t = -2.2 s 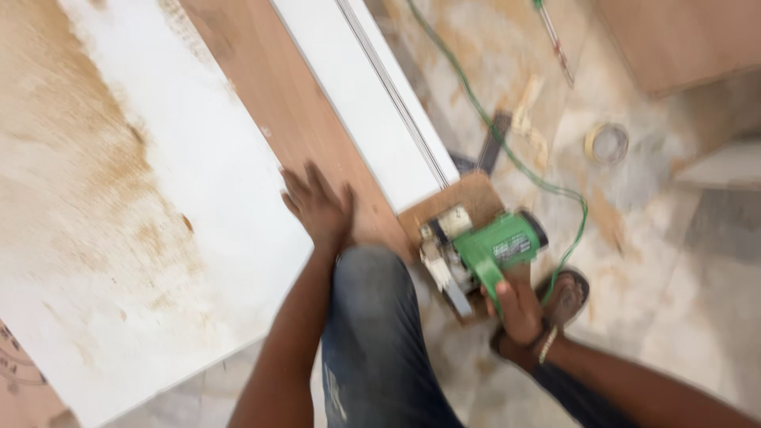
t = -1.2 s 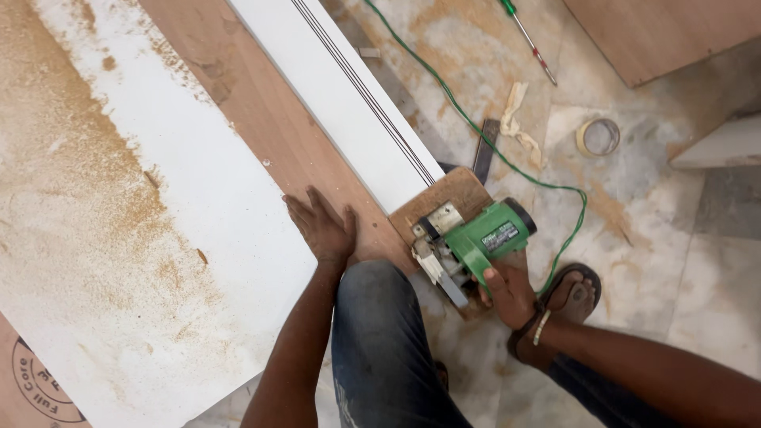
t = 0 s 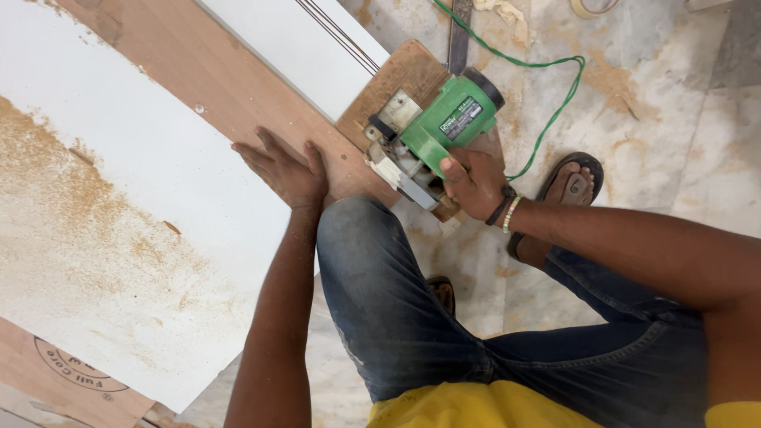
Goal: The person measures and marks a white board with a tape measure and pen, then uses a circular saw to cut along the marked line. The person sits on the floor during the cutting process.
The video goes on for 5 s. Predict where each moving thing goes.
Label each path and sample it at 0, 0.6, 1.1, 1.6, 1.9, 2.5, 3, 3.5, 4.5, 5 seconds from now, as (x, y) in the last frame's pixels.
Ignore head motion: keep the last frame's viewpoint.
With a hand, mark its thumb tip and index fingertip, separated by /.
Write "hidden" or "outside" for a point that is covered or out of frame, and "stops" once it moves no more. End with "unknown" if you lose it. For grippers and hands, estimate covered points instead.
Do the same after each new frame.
green circular saw with wooden base: (428, 131) (414, 117) (405, 106) (397, 93) (388, 83) (390, 74) (384, 64) (355, 69) (332, 59) (326, 51)
right hand: (442, 159)/(443, 179) (425, 144)/(429, 167) (413, 132)/(418, 155) (402, 119)/(407, 143) (391, 111)/(401, 136) (372, 98)/(388, 126) (354, 85)/(370, 111) (357, 73)/(368, 101) (344, 48)/(354, 83) (338, 41)/(347, 81)

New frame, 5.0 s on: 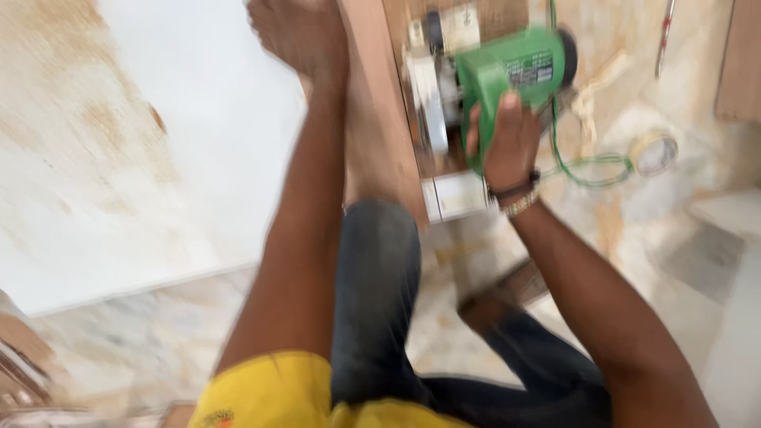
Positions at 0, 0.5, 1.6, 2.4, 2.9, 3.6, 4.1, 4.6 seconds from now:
green circular saw with wooden base: (485, 83) (484, 68) (478, 21) outside outside outside outside outside
right hand: (514, 93)/(474, 116) (502, 85)/(469, 111) (499, 23)/(462, 63) outside outside outside outside outside

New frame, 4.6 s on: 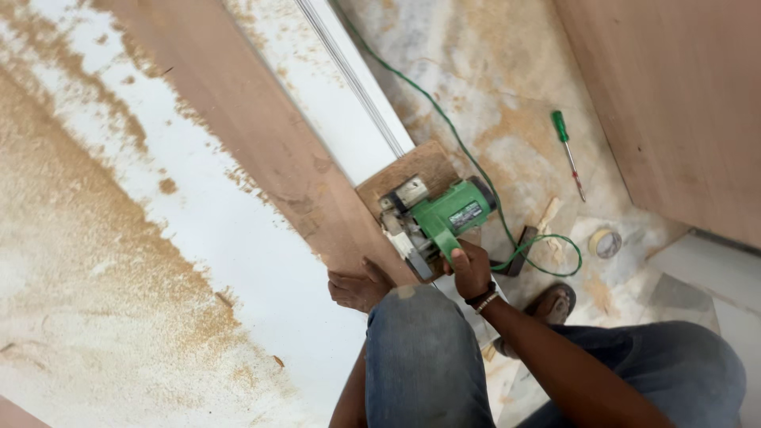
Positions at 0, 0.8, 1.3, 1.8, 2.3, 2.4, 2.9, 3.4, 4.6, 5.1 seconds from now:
green circular saw with wooden base: (430, 218) (424, 225) (425, 222) (427, 207) (421, 188) (419, 185) (414, 159) (395, 143) (368, 84) (352, 53)
left hand: (365, 265)/(328, 280) (298, 187)/(248, 189) (296, 180)/(241, 182) (296, 180)/(233, 151) (296, 183)/(238, 152) (296, 185)/(239, 153) (296, 187)/(240, 153) (279, 215)/(248, 200) (242, 122)/(227, 146) (242, 120)/(229, 144)
right hand: (458, 252)/(445, 262) (453, 245)/(441, 257) (445, 244)/(435, 254) (436, 236)/(431, 238) (418, 222)/(417, 226) (414, 219)/(414, 220) (401, 193)/(403, 196) (387, 174)/(390, 179) (367, 119)/(370, 138) (347, 80)/(353, 110)

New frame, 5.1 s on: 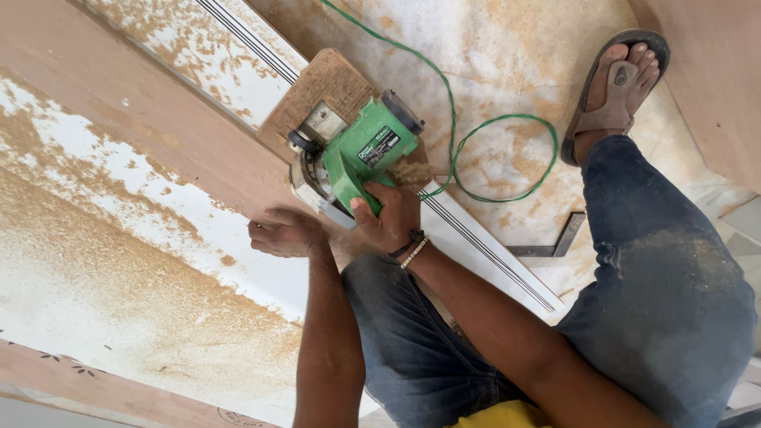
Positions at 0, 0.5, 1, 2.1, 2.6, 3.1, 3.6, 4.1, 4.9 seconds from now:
green circular saw with wooden base: (350, 149) (326, 129) (306, 111) (263, 80) (245, 67) (238, 69) (244, 60) (276, 17) (185, 44)
green power cord: (446, 81) (446, 81) (446, 81) (446, 81) (446, 81) (446, 81) outside outside outside
left hand: (262, 208)/(257, 219) (260, 207)/(257, 219) (260, 209)/(257, 220) (262, 207)/(257, 218) (260, 207)/(254, 217) (199, 199)/(200, 204) outside outside (111, 103)/(101, 134)
right hand: (350, 200)/(363, 198) (322, 177)/(337, 175) (300, 160)/(320, 163) (254, 126)/(276, 131) (237, 115)/(265, 123) (236, 110)/(265, 118) (237, 107)/(259, 114) (237, 116)/(253, 113) (193, 80)/(230, 97)

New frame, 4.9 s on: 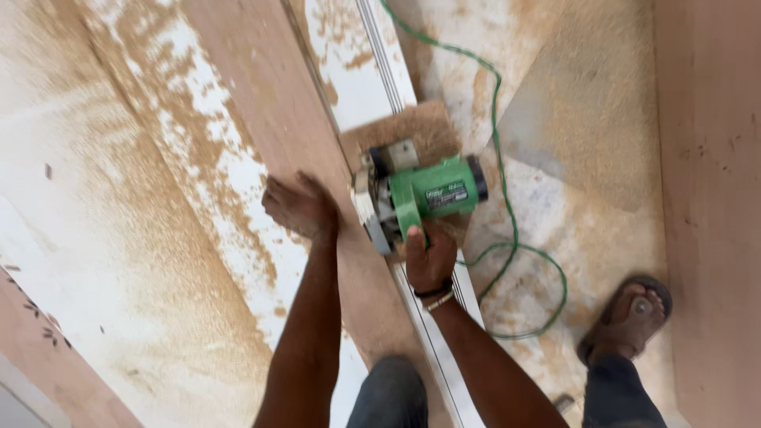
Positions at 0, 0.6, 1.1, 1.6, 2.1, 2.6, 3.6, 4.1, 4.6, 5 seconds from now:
green circular saw with wooden base: (410, 190) (405, 162) (406, 154) (394, 159) (386, 166) (393, 152) (386, 115) (382, 99) (379, 87) (385, 74)
green power cord: (497, 81) (497, 81) (497, 81) (497, 81) (497, 81) (497, 81) (497, 81) (497, 81) (497, 81) (436, 9)
left hand: (299, 168)/(268, 176) (303, 156)/(267, 164) (301, 157)/(266, 163) (305, 166)/(262, 169) (303, 171)/(263, 168) (278, 139)/(227, 57) (275, 139)/(225, 53) (275, 131)/(225, 51) outside/(281, 6) outside
right hand: (412, 224)/(409, 228) (403, 211)/(404, 217) (407, 206)/(403, 217) (410, 198)/(403, 213) (408, 191)/(395, 203) (400, 185)/(396, 207) (388, 152)/(385, 174) (382, 136)/(380, 164) (378, 123)/(376, 144) (374, 111)/(375, 129)

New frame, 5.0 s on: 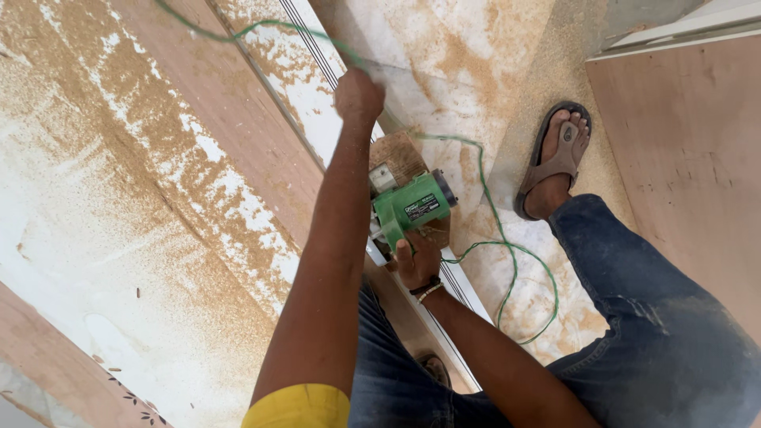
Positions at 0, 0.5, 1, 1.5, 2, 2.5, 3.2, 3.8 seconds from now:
green circular saw with wooden base: (400, 204) (391, 203) (385, 199) (381, 192) (373, 181) (372, 177) stops
green power cord: (422, 136) (259, 226) (353, 337) (299, 367) (276, 319) stops
left hand: (378, 85)/(370, 88) (280, 224)/(294, 250) (353, 318)/(376, 340) (308, 329)/(301, 319) (281, 218)/(240, 194) (239, 103)/(195, 116) (250, 114)/(200, 113) (248, 112)/(196, 109)
right hand: (400, 240)/(398, 239) (396, 235)/(393, 239) (391, 224)/(391, 236) (385, 213)/(384, 223) (381, 203)/(378, 215) (386, 200)/(379, 209) stops

